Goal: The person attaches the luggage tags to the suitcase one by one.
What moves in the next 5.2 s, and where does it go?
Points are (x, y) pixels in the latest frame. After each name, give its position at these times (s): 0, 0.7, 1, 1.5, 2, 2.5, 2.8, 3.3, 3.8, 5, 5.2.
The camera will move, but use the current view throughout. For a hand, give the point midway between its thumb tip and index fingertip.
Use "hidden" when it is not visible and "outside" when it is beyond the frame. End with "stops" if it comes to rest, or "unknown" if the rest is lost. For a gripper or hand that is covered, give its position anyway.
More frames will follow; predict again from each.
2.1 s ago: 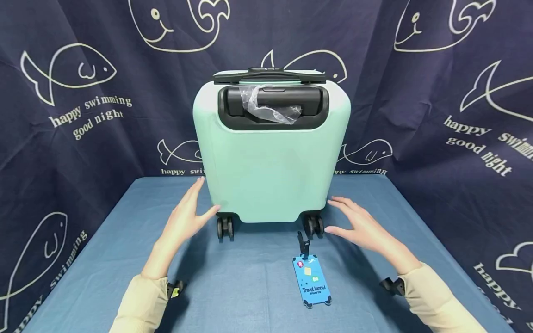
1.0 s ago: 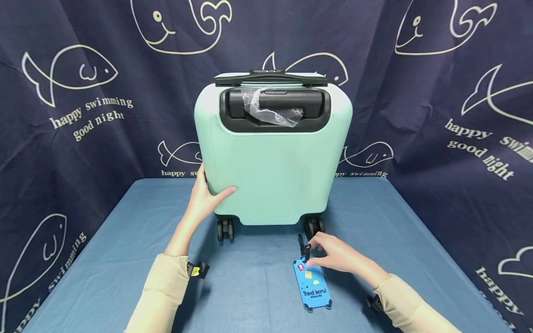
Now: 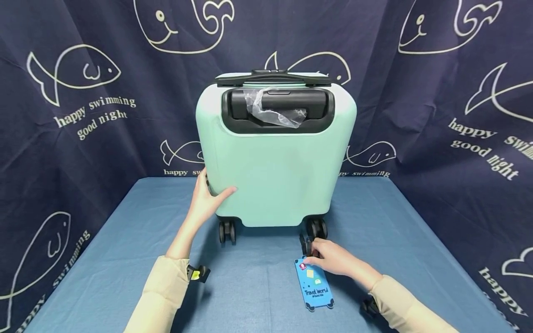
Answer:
blue luggage tag with black strap: (314, 283) (314, 283) (315, 284) (315, 279) (316, 278) (317, 278) (318, 277) (324, 274) (328, 262) (329, 237) (330, 235)
right hand: (314, 262) (314, 263) (314, 261) (313, 256) (314, 252) (316, 251) (318, 251) (321, 247) (331, 239) (333, 209) (335, 206)

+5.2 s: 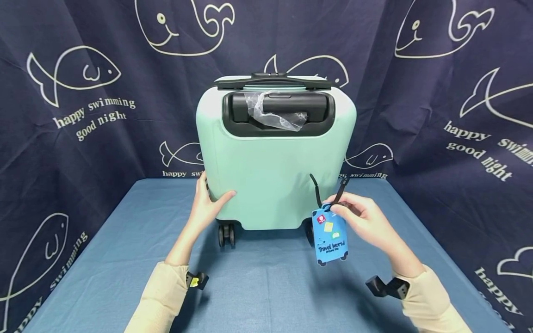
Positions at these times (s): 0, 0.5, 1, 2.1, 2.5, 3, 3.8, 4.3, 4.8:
blue luggage tag with black strap: (330, 236) (332, 223) (334, 205) (343, 163) (338, 143) (327, 122) (313, 107) (306, 108) (311, 105)
right hand: (334, 207) (338, 192) (343, 179) (343, 126) (335, 106) (322, 87) (305, 78) (299, 80) (301, 76)

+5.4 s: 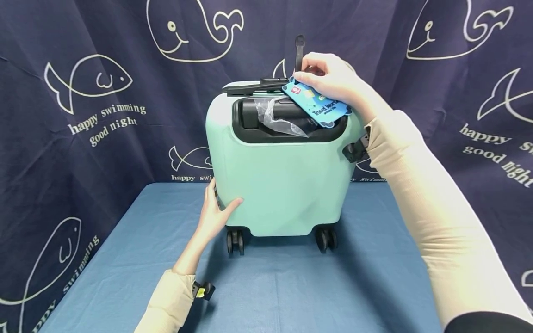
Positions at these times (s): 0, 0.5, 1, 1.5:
left hand: (232, 186) (232, 187) (227, 182) (220, 170)

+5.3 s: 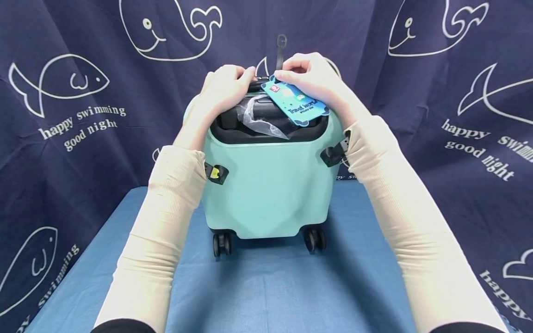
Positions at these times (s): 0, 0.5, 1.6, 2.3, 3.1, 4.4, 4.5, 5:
left hand: (258, 76) (255, 76) (259, 73) (264, 61) (270, 68) (264, 70) (264, 69) (260, 63)

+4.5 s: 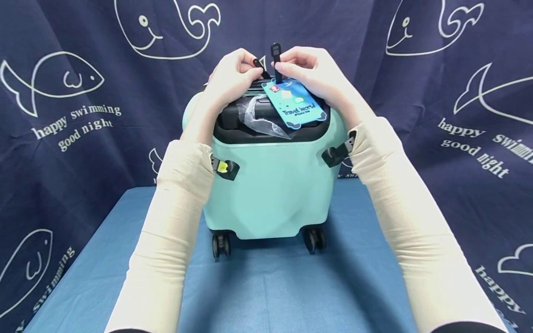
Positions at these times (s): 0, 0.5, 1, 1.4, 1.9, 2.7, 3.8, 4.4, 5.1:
blue luggage tag with black strap: (295, 103) (293, 104) (291, 105) (290, 106) (287, 104) (286, 107) (286, 108) (284, 106) (278, 106)
left hand: (264, 68) (260, 62) (268, 71) (265, 68) (268, 67) (271, 70) (271, 72) (280, 63) (278, 66)
right hand: (282, 67) (283, 65) (285, 60) (287, 56) (287, 50) (287, 55) (280, 63) stops

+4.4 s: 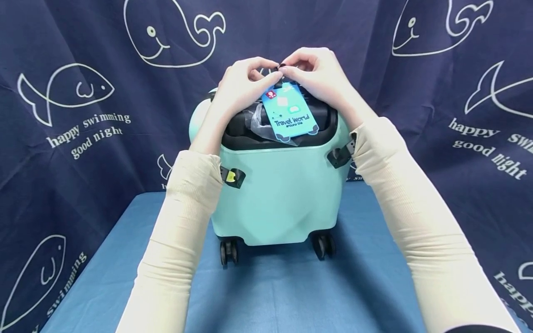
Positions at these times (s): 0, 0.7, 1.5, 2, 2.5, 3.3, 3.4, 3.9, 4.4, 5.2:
left hand: (284, 67) (282, 70) (282, 72) (282, 73) (282, 76) stops

